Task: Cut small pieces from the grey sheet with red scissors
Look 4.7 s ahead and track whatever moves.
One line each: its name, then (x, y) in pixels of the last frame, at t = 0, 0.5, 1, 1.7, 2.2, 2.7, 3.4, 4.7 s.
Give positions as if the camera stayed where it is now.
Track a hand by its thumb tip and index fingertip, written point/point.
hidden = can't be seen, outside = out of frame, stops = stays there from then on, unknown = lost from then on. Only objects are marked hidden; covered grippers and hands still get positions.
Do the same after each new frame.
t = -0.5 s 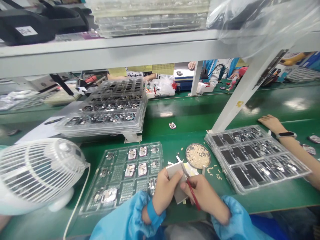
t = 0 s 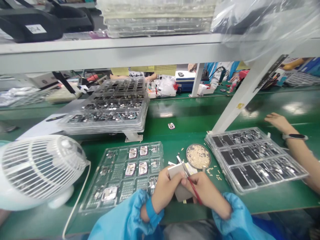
grey rectangular sheet: (181, 181) (181, 176) (178, 174) (181, 174) (182, 176) (180, 175) (180, 175) (148, 193)
red scissors: (191, 182) (200, 181) (206, 214) (204, 209) (203, 206) (199, 202) (200, 200) (189, 193)
left hand: (184, 172)/(183, 173) (182, 175)/(184, 170) (178, 173)/(180, 173) (180, 174)/(181, 179) (180, 175)/(180, 181) (179, 175)/(180, 179) (180, 176)/(180, 184) (147, 193)/(153, 188)
right hand: (179, 183)/(190, 197) (184, 181)/(191, 184) (193, 216)/(196, 223) (191, 209)/(196, 218) (189, 206)/(200, 219) (186, 199)/(199, 210) (187, 197)/(200, 211) (173, 208)/(184, 209)

